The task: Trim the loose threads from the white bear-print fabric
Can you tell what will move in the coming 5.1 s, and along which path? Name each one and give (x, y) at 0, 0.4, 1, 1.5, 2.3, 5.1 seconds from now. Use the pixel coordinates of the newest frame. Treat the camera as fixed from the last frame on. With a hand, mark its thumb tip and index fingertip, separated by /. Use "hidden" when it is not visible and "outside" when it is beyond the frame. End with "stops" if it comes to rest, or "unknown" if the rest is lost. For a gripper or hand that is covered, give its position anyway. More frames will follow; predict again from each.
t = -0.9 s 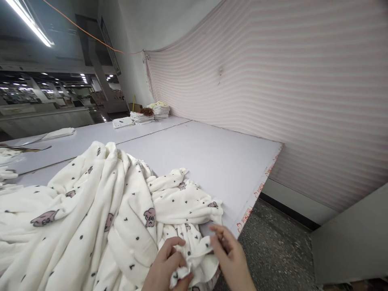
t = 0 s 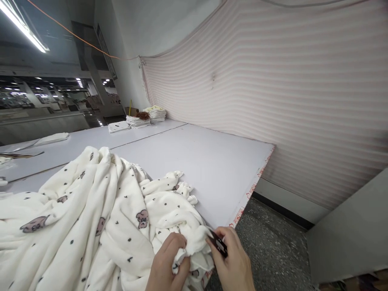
black thread snips: (218, 243) (207, 261) (216, 256) (196, 261) (197, 259) (208, 238)
white bear-print fabric bundle: (106, 225) (105, 225) (104, 225) (100, 227) (98, 229) (96, 236)
right hand: (211, 239)/(213, 237) (204, 263)/(199, 249) (203, 255)/(202, 239) (189, 258)/(185, 249) (185, 260)/(182, 247) (199, 241)/(194, 240)

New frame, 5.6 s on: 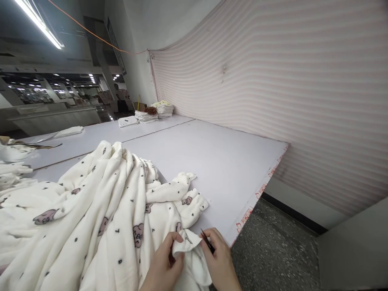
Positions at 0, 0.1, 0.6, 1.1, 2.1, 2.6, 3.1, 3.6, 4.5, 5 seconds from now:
black thread snips: (209, 243) (213, 243) (199, 258) (195, 252) (199, 252) (205, 203) (210, 224) (209, 220) (205, 224) (200, 243)
white bear-print fabric bundle: (108, 223) (108, 223) (108, 223) (107, 223) (108, 222) (109, 218) stops
left hand: (182, 248)/(181, 246) (178, 250)/(177, 250) (171, 254)/(175, 263) (183, 246)/(184, 242) (174, 253)/(180, 258) (183, 250)/(187, 238) (186, 230)/(182, 237) (183, 233)/(185, 230) (188, 235)/(190, 236) (185, 232)/(184, 240)
right hand: (204, 242)/(201, 241) (206, 239)/(203, 241) (196, 261)/(191, 246) (189, 248)/(184, 242) (190, 251)/(188, 244) (200, 204)/(200, 203) (203, 221)/(202, 210) (201, 214)/(204, 226) (195, 217)/(194, 220) (190, 244)/(188, 237)

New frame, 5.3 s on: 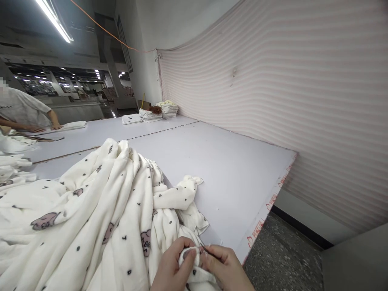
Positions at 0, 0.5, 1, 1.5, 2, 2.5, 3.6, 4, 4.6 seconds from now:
black thread snips: (209, 253) (229, 217) (220, 238) (206, 268) (202, 265) (213, 264) (203, 261) (205, 261) (203, 255)
white bear-print fabric bundle: (113, 225) (109, 227) (108, 234) (108, 235) (107, 235) (108, 235) (107, 235) stops
right hand: (202, 248)/(197, 255) (216, 213)/(217, 221) unknown

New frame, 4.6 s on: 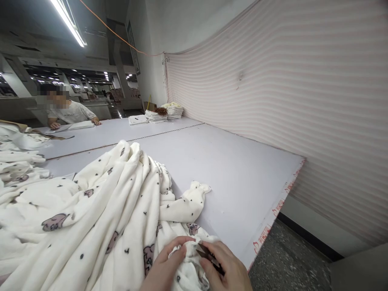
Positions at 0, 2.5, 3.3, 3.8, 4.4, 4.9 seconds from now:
black thread snips: (210, 258) (239, 262) (240, 252) (234, 271) (231, 275) (232, 266)
white bear-print fabric bundle: (118, 230) (119, 230) (119, 233) (119, 236) stops
left hand: (187, 244)/(190, 241) (203, 250)/(204, 255) (211, 265)/(215, 254) (217, 265)/(218, 264) (216, 264)/(215, 268) (217, 274)/(214, 267)
right hand: (203, 258)/(200, 244) (226, 255)/(220, 241) (231, 249)/(230, 248) (220, 257)/(217, 264) (220, 269)/(213, 274) (226, 268)/(219, 251)

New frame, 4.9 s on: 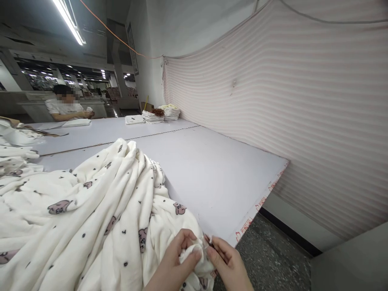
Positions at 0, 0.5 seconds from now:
black thread snips: (212, 245) (225, 275)
left hand: (198, 250)/(197, 246) (187, 263)/(197, 268)
right hand: (207, 246)/(202, 235) (215, 274)/(210, 256)

